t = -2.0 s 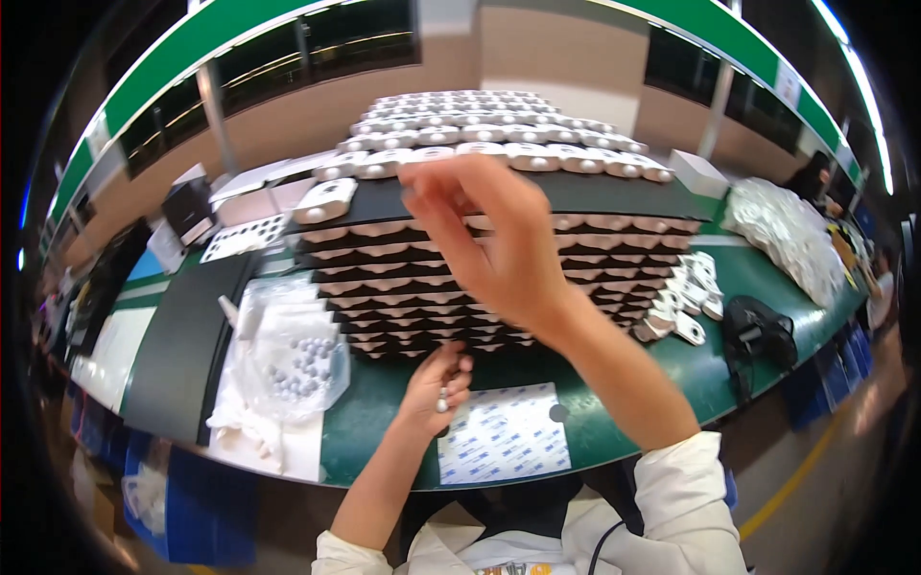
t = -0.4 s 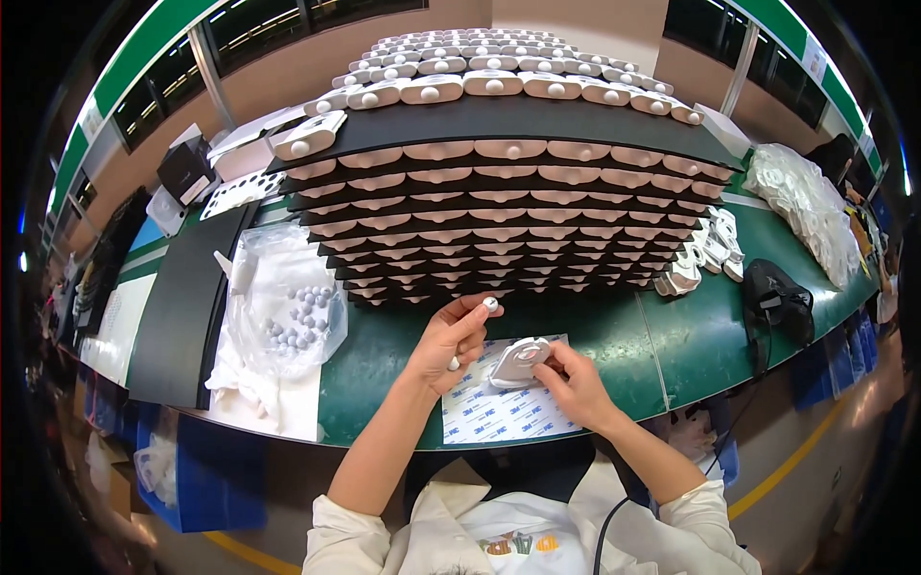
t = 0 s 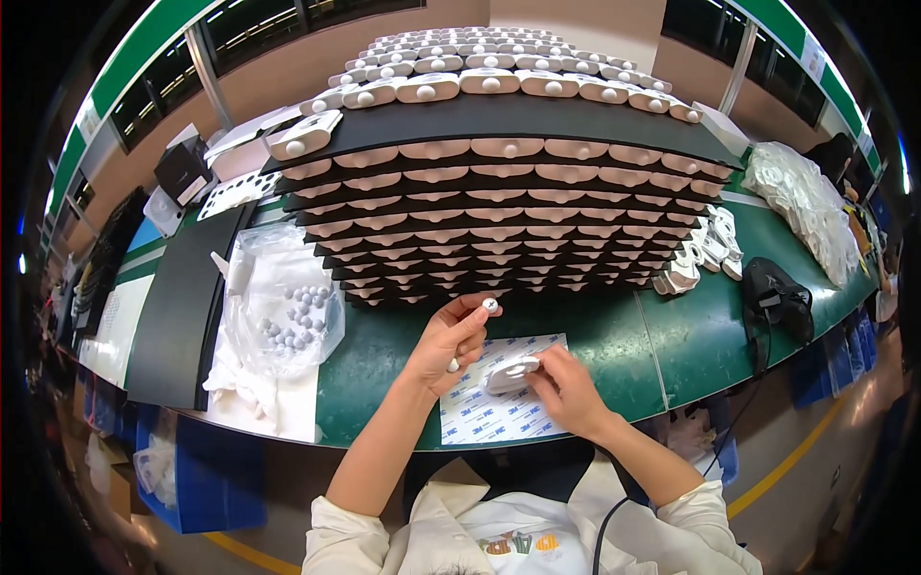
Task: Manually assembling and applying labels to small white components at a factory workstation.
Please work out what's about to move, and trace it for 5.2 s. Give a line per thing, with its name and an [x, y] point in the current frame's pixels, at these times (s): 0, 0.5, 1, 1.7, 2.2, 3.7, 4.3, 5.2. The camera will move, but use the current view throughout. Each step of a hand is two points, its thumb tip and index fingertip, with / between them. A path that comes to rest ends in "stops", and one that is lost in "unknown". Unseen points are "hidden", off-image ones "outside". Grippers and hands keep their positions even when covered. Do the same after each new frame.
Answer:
white plastic housing: [512, 374] [571, 330] [568, 333] [555, 332] [386, 119] [366, 119] stops
white plastic housing: hidden hidden hidden hidden hidden [684, 278] [535, 359] [536, 362]
small white round cap: [491, 305] [523, 333] [531, 348] [527, 363] hidden [362, 130] stops
handful of small white caps: [453, 364] hidden hidden hidden [448, 339] [457, 353] [454, 359] [459, 366]
left hand: [483, 310]/[489, 303] [516, 346]/[515, 327] [520, 362]/[525, 343] [524, 375]/[525, 324] [459, 293]/[465, 284] [473, 302]/[481, 300] [481, 311]/[480, 302] [492, 317]/[498, 304]
right hand: [534, 376]/[530, 365] [573, 336]/[566, 327] [569, 337]/[562, 331] [559, 340]/[551, 326] [411, 103]/[412, 94] [682, 273]/[697, 270] [552, 371]/[548, 362] [541, 367]/[537, 357]

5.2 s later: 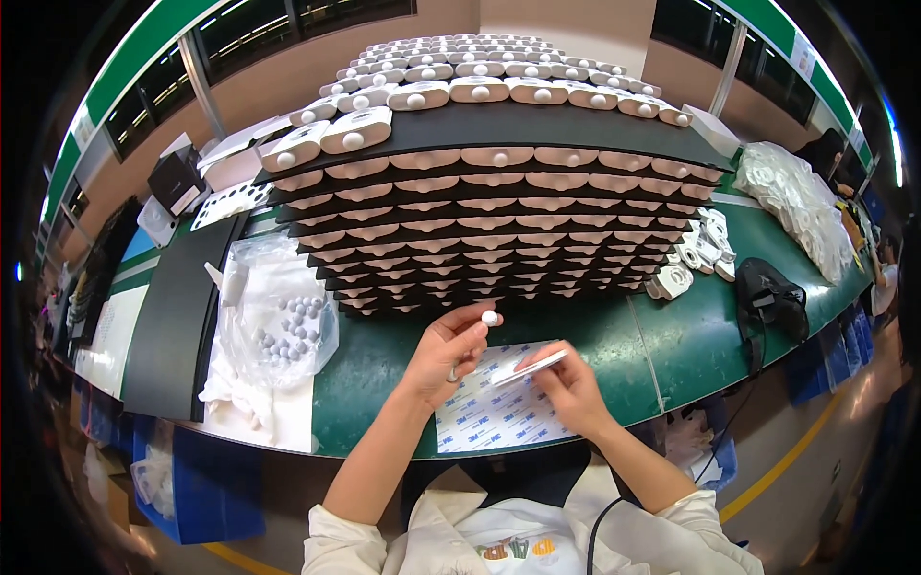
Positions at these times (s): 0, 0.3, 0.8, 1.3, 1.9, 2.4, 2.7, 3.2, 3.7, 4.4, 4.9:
white plastic housing: [530, 368] [565, 338] [556, 341] [452, 107] [431, 119] stops
white plastic housing: hidden hidden hidden hidden hidden [675, 271] [686, 293] [555, 360] [516, 370] [569, 338] [562, 351]
small white round cap: [491, 318] [522, 343] [521, 366] [477, 249] [429, 130] stops
small white round cap: hidden hidden hidden hidden hidden [470, 314] [485, 316] [480, 312] [477, 310] [513, 343] [525, 363]
handful of small white caps: [453, 374] [452, 368] [450, 360] [449, 352] [451, 371] [444, 372] [449, 374] [448, 371] [448, 370] hidden hidden
left hand: [485, 325]/[491, 311] [515, 355]/[516, 341] [520, 381]/[513, 334] [455, 306]/[467, 310] [462, 312]/[471, 313] [462, 309]/[472, 304] [479, 324]/[481, 309] [473, 317]/[476, 309] [471, 315]/[478, 307] [506, 348]/[506, 334] [515, 368]/[511, 361]
right hand: [535, 373]/[531, 363] [564, 345]/[558, 334] [552, 352]/[548, 340] [480, 99]/[486, 81] [501, 53]/[510, 67] [674, 270]/[702, 270] [685, 300]/[710, 289] [578, 361]/[573, 351] [531, 377]/[529, 369] [568, 343]/[562, 338] [558, 354]/[555, 349]

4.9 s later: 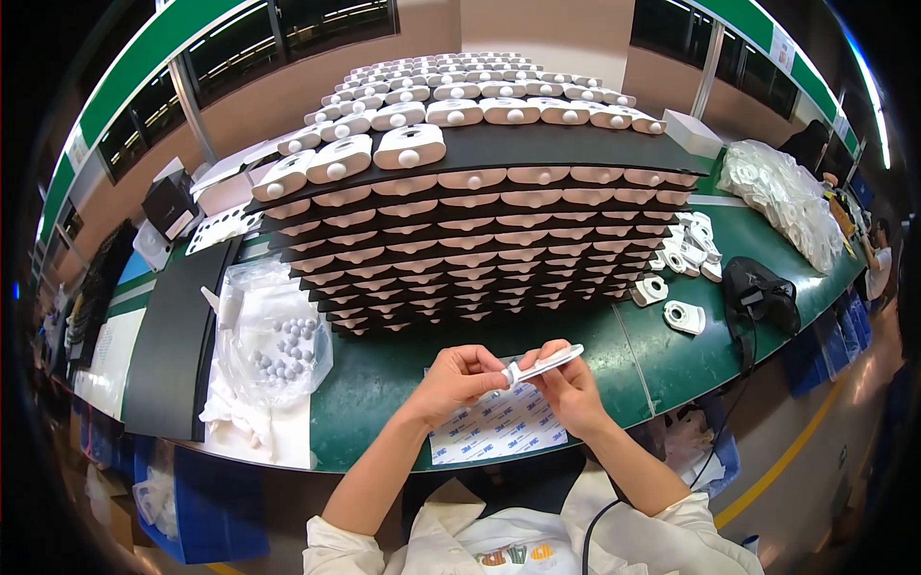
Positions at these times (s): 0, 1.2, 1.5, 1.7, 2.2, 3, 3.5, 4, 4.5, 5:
white plastic housing: [548, 362] [482, 140] stops
white plastic housing: [685, 316] [685, 316] [685, 316] [680, 317] [563, 356] [496, 394] [552, 353] [547, 352] [547, 351] [527, 365]
small white round cap: [508, 375] [483, 152] [483, 152] [483, 152] [483, 152] [483, 152] [483, 152] [483, 152] [483, 152] hidden
small white round cap: hidden hidden hidden [453, 336] [467, 326] [470, 326] [493, 349] [504, 366] [510, 375] hidden
left hand: [503, 381]/[499, 374] [432, 332]/[437, 323] [450, 326]/[458, 324] [445, 328]/[458, 333] [459, 334]/[463, 323] [461, 334]/[465, 318] [488, 356]/[492, 338] [505, 382]/[504, 362] [509, 389]/[507, 367] [489, 424]/[457, 355]
right hand: [544, 365]/[541, 360] [530, 96]/[547, 90] [721, 210]/[722, 203] [692, 320]/[687, 295] [587, 363]/[583, 353] [516, 395]/[513, 385] [547, 358]/[543, 355] [548, 359]/[538, 348] [547, 358]/[538, 348] [523, 373]/[513, 364]

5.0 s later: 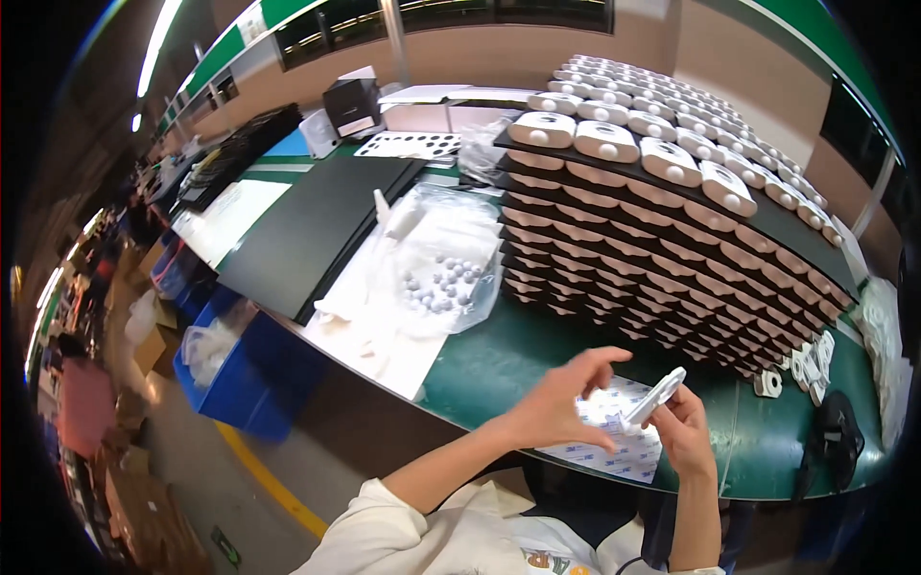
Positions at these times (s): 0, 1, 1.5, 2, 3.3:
white plastic housing: [655, 397] [551, 377] [732, 313] [768, 205] [767, 208]
white plastic housing: [767, 384] [767, 384] [767, 384] [767, 384] [764, 428]
white wiping cloth: [360, 325] [530, 361] [337, 333] [343, 298] [353, 310]
left hand: [611, 433]/[620, 360] [528, 418]/[528, 410] [302, 355]/[298, 355] [351, 331]/[347, 322] [481, 286]/[471, 281]
right hand: [658, 402]/[653, 390] [556, 385]/[553, 345] [749, 335]/[758, 265] [778, 195]/[770, 198] [763, 445]/[772, 445]

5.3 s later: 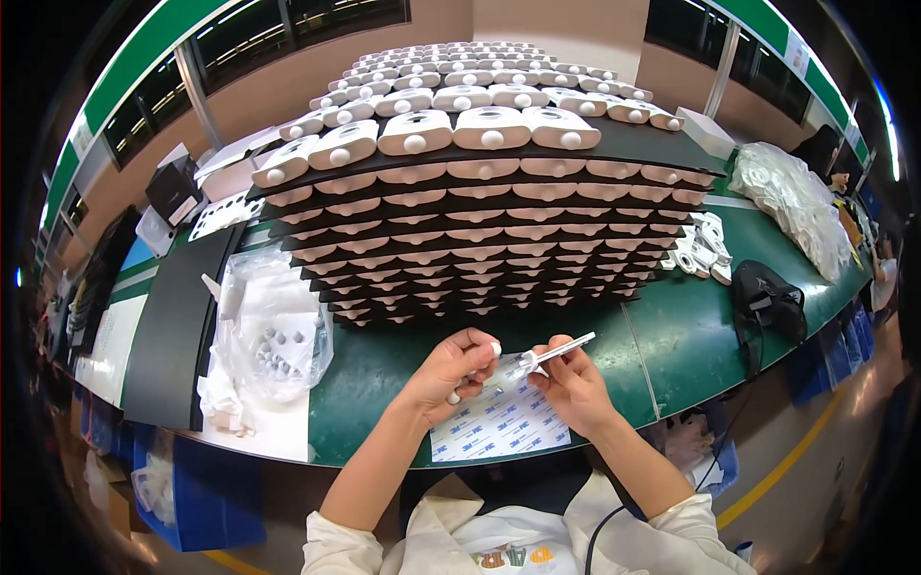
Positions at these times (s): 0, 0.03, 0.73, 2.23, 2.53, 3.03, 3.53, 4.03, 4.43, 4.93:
white plastic housing: [558, 349] [560, 350] [557, 353] [523, 338] [547, 344] [659, 139] [610, 134] stops
small white round cap: [495, 348] [498, 350] [511, 367] hidden hidden hidden [622, 150] [629, 152] [630, 141] [630, 141]
handful of small white caps: [455, 395] [456, 397] hidden [475, 361] [449, 350] [429, 356] [429, 358] [431, 360] [428, 362] [437, 362]
left hand: [494, 348]/[496, 347] [496, 350]/[498, 347] [508, 366]/[510, 365] [514, 365]/[483, 360] [486, 344]/[457, 347] [428, 308]/[438, 321] [434, 316]/[441, 319] [438, 316]/[444, 321] [421, 305]/[436, 317] [444, 312]/[461, 303]
right hand: [555, 356]/[553, 353] [556, 355]/[554, 353] [556, 356]/[553, 352] [544, 345]/[537, 348] [569, 347]/[562, 344] [685, 120]/[670, 109] [639, 110]/[635, 105] [632, 158]/[627, 142] [721, 113]/[711, 101] [681, 266]/[691, 264]

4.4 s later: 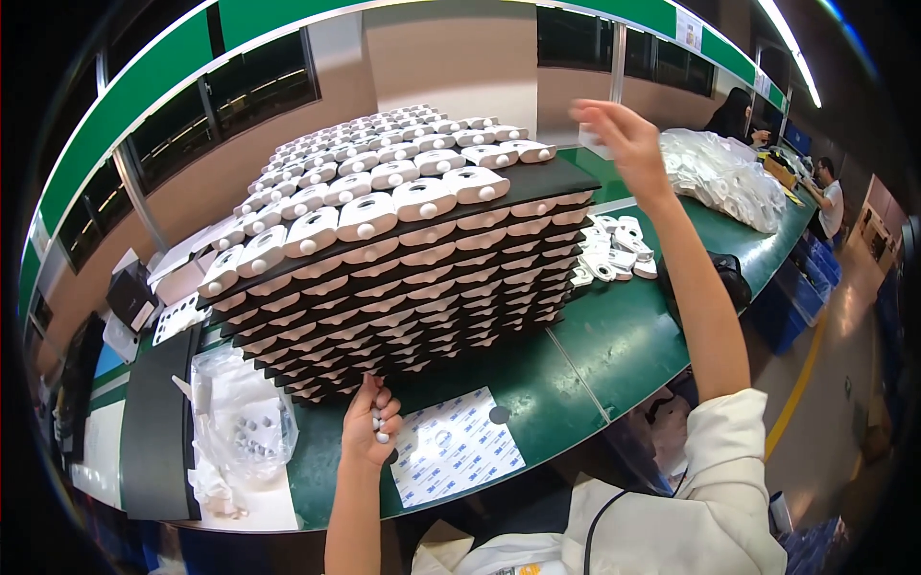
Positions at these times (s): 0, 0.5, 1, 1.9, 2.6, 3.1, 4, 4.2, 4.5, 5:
white plastic housing: hidden [608, 276] [574, 347] [464, 422] [501, 385] [493, 395] [539, 175] [534, 177] stops
small white round cap: hidden hidden [398, 374] [411, 377] [450, 401] [460, 419] [535, 228] [549, 186] stops
handful of small white caps: [378, 424] [385, 422] [389, 419] [394, 428] [414, 412] [422, 419] [395, 433] stops
left hand: [360, 375]/[377, 383] [379, 378]/[393, 366] [376, 373]/[395, 380] [396, 382]/[403, 376] [440, 407]/[438, 395] [453, 432]/[443, 423] [407, 402]/[406, 387] [408, 408]/[407, 383] [395, 384]/[404, 384] [386, 380]/[403, 385]
right hand: [584, 129]/[576, 121] [604, 277]/[615, 271] [564, 363]/[569, 346] [471, 426]/[466, 417] [491, 390]/[489, 387] [481, 403]/[481, 400] [541, 156]/[540, 160] [536, 162]/[543, 167] [576, 136]/[580, 142] [592, 304]/[588, 285]

